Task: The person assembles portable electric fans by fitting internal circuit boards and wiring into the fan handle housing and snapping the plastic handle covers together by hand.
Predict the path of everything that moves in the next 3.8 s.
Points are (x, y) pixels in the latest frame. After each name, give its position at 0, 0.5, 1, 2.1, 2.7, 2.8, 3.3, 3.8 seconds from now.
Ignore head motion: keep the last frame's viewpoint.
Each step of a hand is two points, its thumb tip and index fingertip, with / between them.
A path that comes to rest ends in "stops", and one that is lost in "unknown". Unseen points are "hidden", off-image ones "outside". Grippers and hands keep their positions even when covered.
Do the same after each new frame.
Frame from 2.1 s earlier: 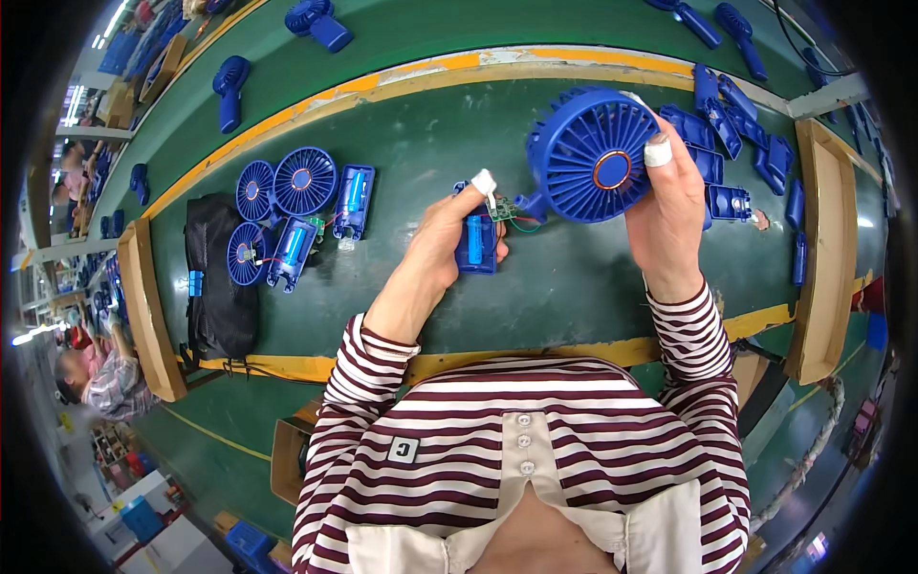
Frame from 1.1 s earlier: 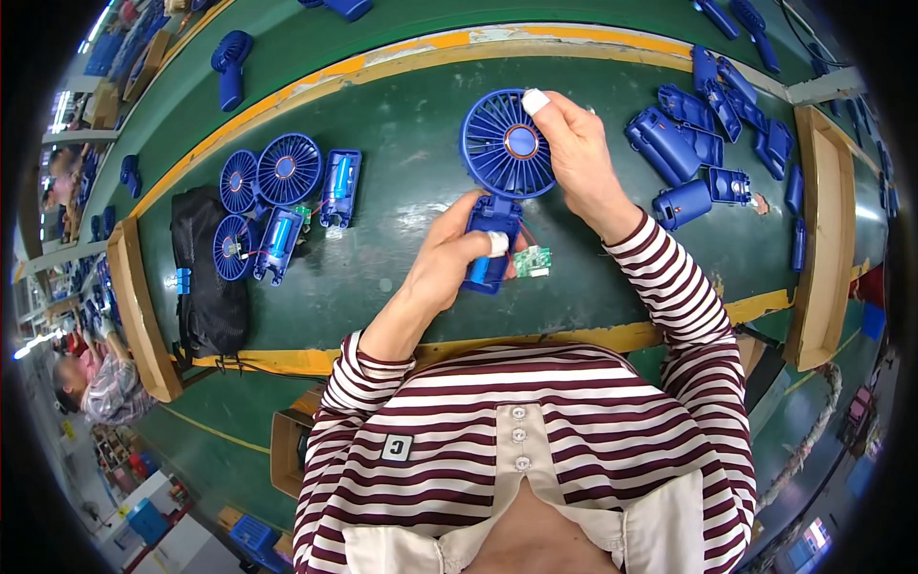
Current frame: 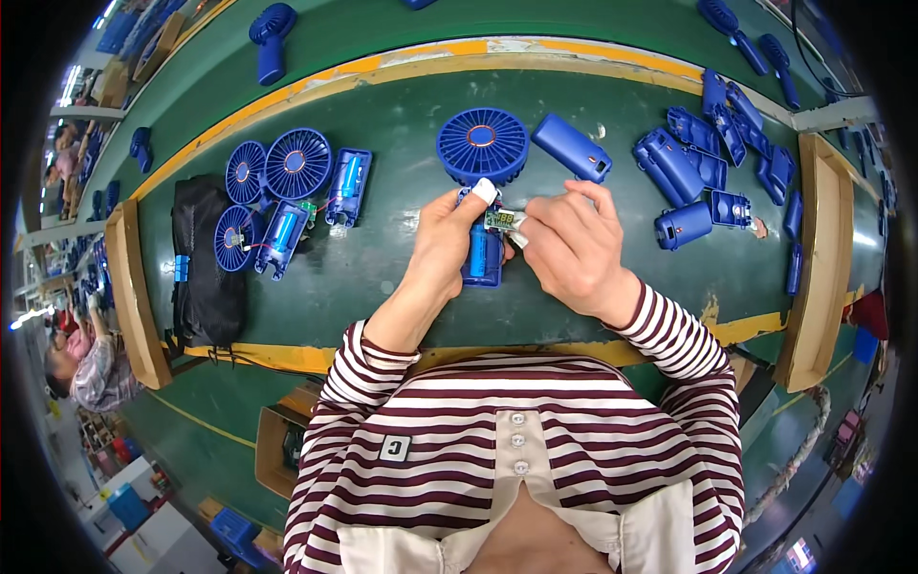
round blue fan head: (482, 145) (498, 150) (497, 151) (498, 156) (500, 159) (502, 159) (505, 159) (514, 162)
blue handle housing with battery: (482, 244) (503, 252) (510, 254) (516, 258) stops
small green circuit board: (501, 221) (507, 203) (509, 200) (516, 212) (511, 219) (510, 220) (506, 226) (516, 227)
left hand: (483, 187)/(495, 202) (480, 189)/(506, 196) (487, 187)/(507, 196) (488, 192)/(511, 205) (513, 223)/(520, 229) (514, 224)/(520, 230) (517, 249)/(523, 223) (519, 251)/(525, 228)
right hand: (537, 238)/(531, 224) (538, 215)/(534, 204) (538, 210)/(528, 199) (548, 218)/(535, 208) (539, 239)/(532, 221) (538, 242)/(531, 223) (543, 251)/(538, 234) (546, 250)/(542, 234)

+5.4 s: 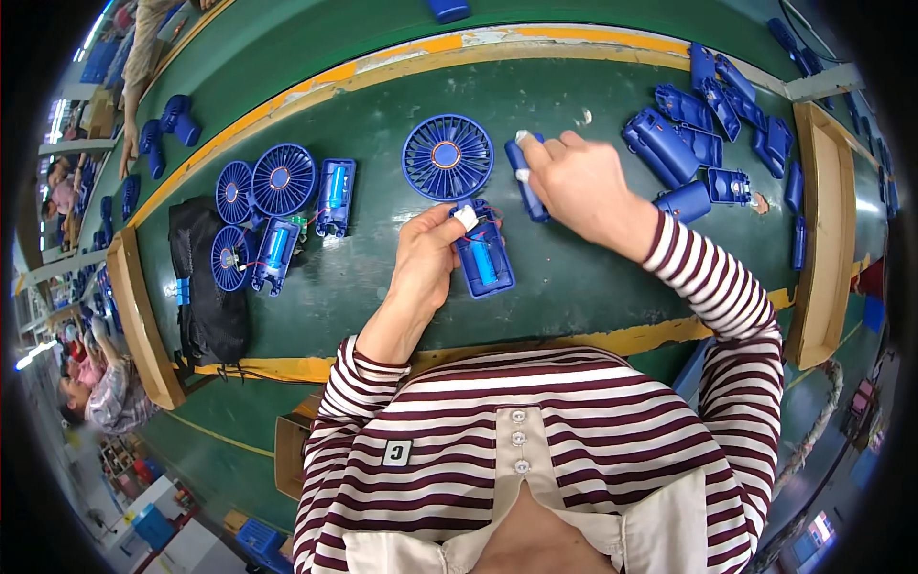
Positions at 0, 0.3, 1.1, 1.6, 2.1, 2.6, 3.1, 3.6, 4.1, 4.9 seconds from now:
round blue fan head: (448, 158) (427, 152) (434, 153) (452, 161) (418, 169) (413, 185) (398, 191) (391, 192) (403, 187) (393, 174)
blue handle housing with battery: (483, 254) (482, 247) (479, 246) (488, 255) (481, 260) (498, 264) (498, 266) (482, 264) (481, 264) hidden
blue plastic handle cover: (528, 179) (524, 162) (524, 162) (524, 162) (527, 184) (529, 199) (508, 245) (473, 256) (476, 256) (483, 251)
left hand: (467, 212)/(480, 207) (464, 212)/(470, 198) (471, 216)/(465, 188) (474, 229)/(476, 202) (462, 226)/(475, 213) (473, 234)/(488, 220) (464, 215)/(486, 215) (445, 206)/(483, 207) (454, 207)/(487, 210) (472, 211)/(487, 202)
right hand: (542, 175)/(531, 151) (521, 205)/(508, 176) (504, 219)/(504, 193) (504, 222)/(512, 207) (554, 188)/(526, 172) (563, 236)/(559, 180) (537, 266)/(542, 211) (509, 278)/(506, 227) (506, 278)/(506, 226) (490, 252)/(495, 250)

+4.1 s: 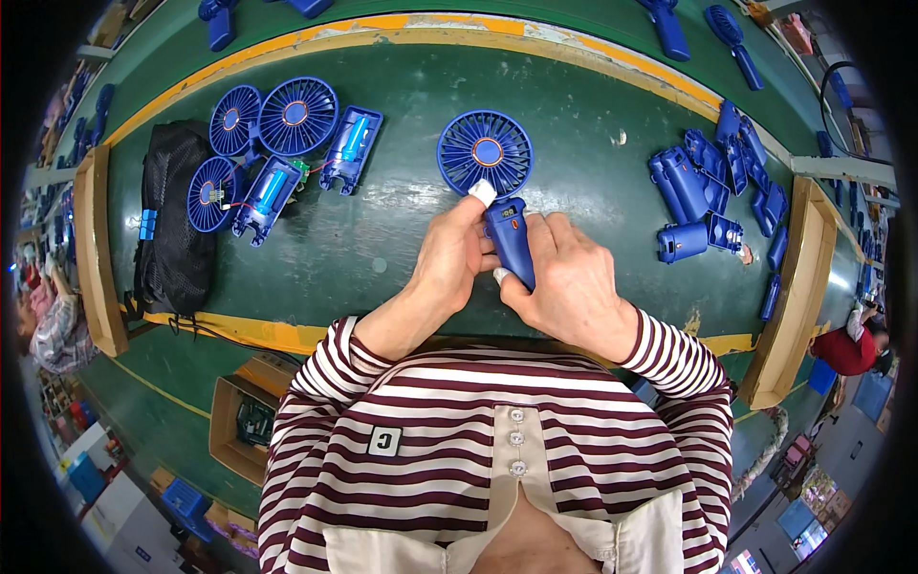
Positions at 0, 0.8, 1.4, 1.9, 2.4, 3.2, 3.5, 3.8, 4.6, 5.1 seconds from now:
round blue fan head: (485, 155) (493, 137) (522, 131) outside (774, 66) (774, 66) (774, 66) (774, 66) hidden hidden
blue plastic handle cover: (512, 245) (524, 242) (536, 233) (581, 61) (767, 95) (767, 95) (767, 95) (767, 95) hidden hidden
round blue fan head: (298, 116) (298, 116) (298, 116) (298, 116) (298, 116) (502, 170) (610, 192) (607, 193) (616, 179) (554, 164)
blue handle housing with battery: (351, 148) (351, 148) (351, 148) (351, 148) (351, 148) (351, 218) (458, 202) (469, 200) (470, 235) (493, 250)
small green circuit board: hidden hidden hidden hidden hidden (381, 186) (520, 180) (520, 180) (511, 228) (547, 264)
blue handle housing with battery: (267, 198) (267, 198) (267, 198) (267, 198) (267, 198) (355, 161) (356, 171) stops
left hand: (481, 190)/(509, 201) (504, 199)/(514, 193) (528, 218)/(526, 185) (503, 194)/(489, 139) (447, 265)/(450, 233) (503, 303)/(517, 273) (497, 287)/(503, 258) (479, 206)/(451, 148) (487, 200)/(492, 211) (505, 263)/(517, 229)
right hand: (519, 273)/(531, 221) (511, 245)/(509, 242) (515, 244)/(512, 221) (574, 76)/(586, 67) (466, 13)/outside (507, 172)/(509, 112) (613, 192)/(627, 154) (610, 204)/(629, 153) (650, 153)/(626, 112) (557, 134)/(546, 107)

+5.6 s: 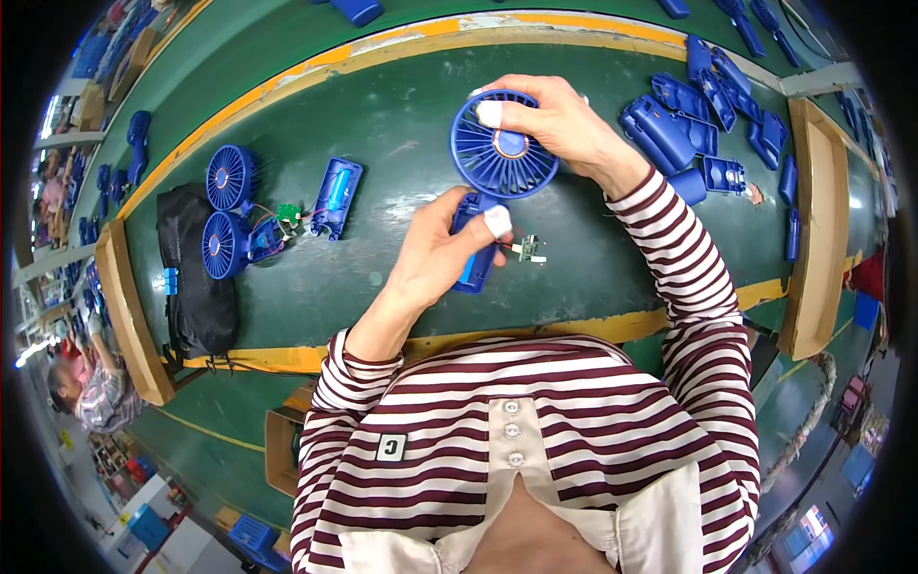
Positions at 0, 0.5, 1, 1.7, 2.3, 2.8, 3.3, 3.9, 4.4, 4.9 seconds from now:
round blue fan head: (505, 145) (452, 117) (441, 122) (456, 124) (458, 127) (460, 127) (459, 130) (464, 130) (465, 133) (470, 135)
blue handle housing with battery: (476, 247) (456, 227) (460, 226) (480, 225) (484, 228) (488, 227) (488, 232) stops
small green circuit board: (531, 250) (500, 203) (485, 181) (479, 175) (473, 176) (476, 178) (483, 183) (478, 192) (478, 198) (478, 203)
left hand: (499, 217)/(500, 208) (456, 164)/(468, 185) (448, 160)/(467, 177) (449, 171)/(477, 175) (453, 161)/(485, 169) (455, 165)/(480, 171) (458, 167)/(482, 178) (464, 180)/(482, 190) (488, 196)/(497, 200) (485, 199)/(497, 204)
right hand: (484, 111)/(476, 108) (500, 119)/(512, 84) (517, 195)/(511, 179) (511, 185)/(506, 175) (513, 181)/(504, 172) (514, 181)/(504, 171) (520, 186)/(511, 175) (518, 198)/(506, 187) (514, 210)/(516, 202) (515, 219)/(514, 206)

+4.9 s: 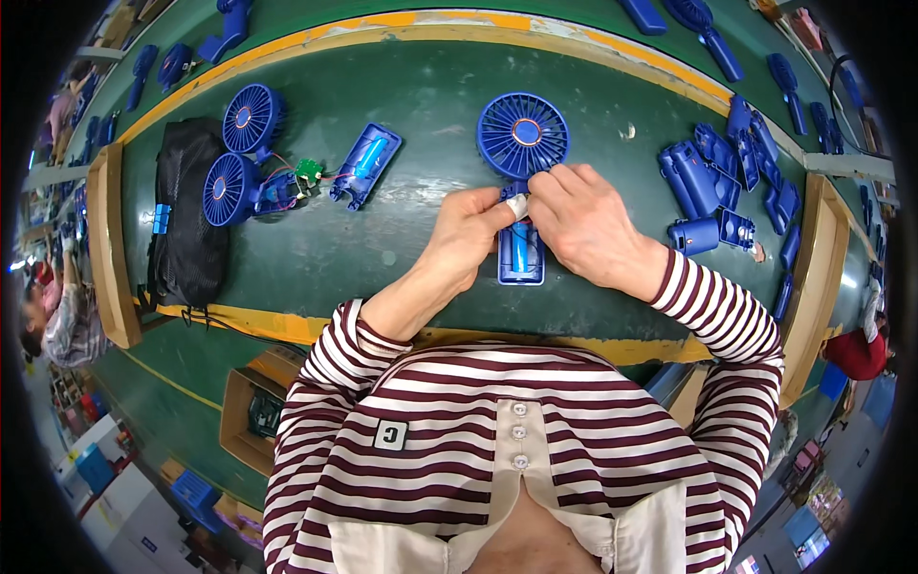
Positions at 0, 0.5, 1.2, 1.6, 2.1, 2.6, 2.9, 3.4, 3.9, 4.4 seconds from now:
round blue fan head: (522, 135) (531, 130) (537, 122) (544, 125) (545, 124) (572, 137) (542, 136) (510, 145) (502, 147) (501, 146)
blue handle housing with battery: (521, 240) (520, 239) (511, 232) (506, 223) (510, 226) (516, 239) (511, 241) (522, 249) (526, 250) (510, 246)
blue plastic handle cover: (690, 178) (690, 178) (690, 178) (690, 178) (690, 178) (690, 178) (679, 166) (689, 174) (564, 242) (527, 239)
left hand: (520, 202)/(530, 210) (501, 188)/(517, 197) (509, 195)/(517, 189) (505, 196)/(509, 174) (508, 195)/(508, 174) (512, 206)/(513, 185) (504, 206)/(513, 198) (508, 210)/(521, 204) (507, 192)/(526, 196) (496, 174)/(524, 191)
right hand: (547, 228)/(549, 216) (544, 228)/(545, 215) (548, 203)/(547, 193) (533, 185)/(529, 188) (529, 205)/(537, 204) (537, 211)/(547, 204) (674, 193)/(691, 172) (692, 202)/(712, 159) (566, 277)/(586, 220) (532, 274)/(549, 217)

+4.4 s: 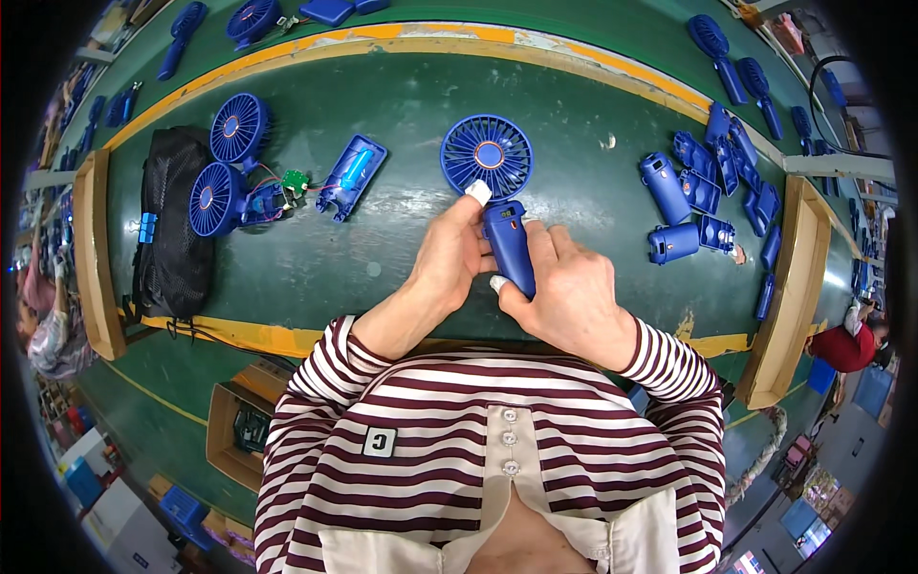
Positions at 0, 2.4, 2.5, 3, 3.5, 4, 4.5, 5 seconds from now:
round blue fan head: (486, 158) outside stops
blue plastic handle cover: (511, 248) outside stops
round blue fan head: (254, 20) (254, 20) (254, 20) (254, 20) (254, 20) outside (572, 239) (585, 252)
blue handle housing with battery: (327, 10) outside outside outside (460, 0) (435, 111) (427, 253) (428, 276)
small green circuit board: hidden outside outside outside outside (408, 38) (428, 314) (438, 294)
left hand: (480, 185)/(507, 202) (494, 215)/(502, 200) (494, 214)/(502, 200) (470, 183)/(483, 175) (475, 196)/(486, 185) (407, 159)/(466, 155) (439, 225)/(466, 216) (441, 245)/(463, 231)
right hand: (516, 282)/(532, 226) (436, 8)/outside (436, 10)/outside outside (463, 9)/outside (466, 145)/(451, 106) (572, 175)/(624, 145) (571, 259)/(637, 222)

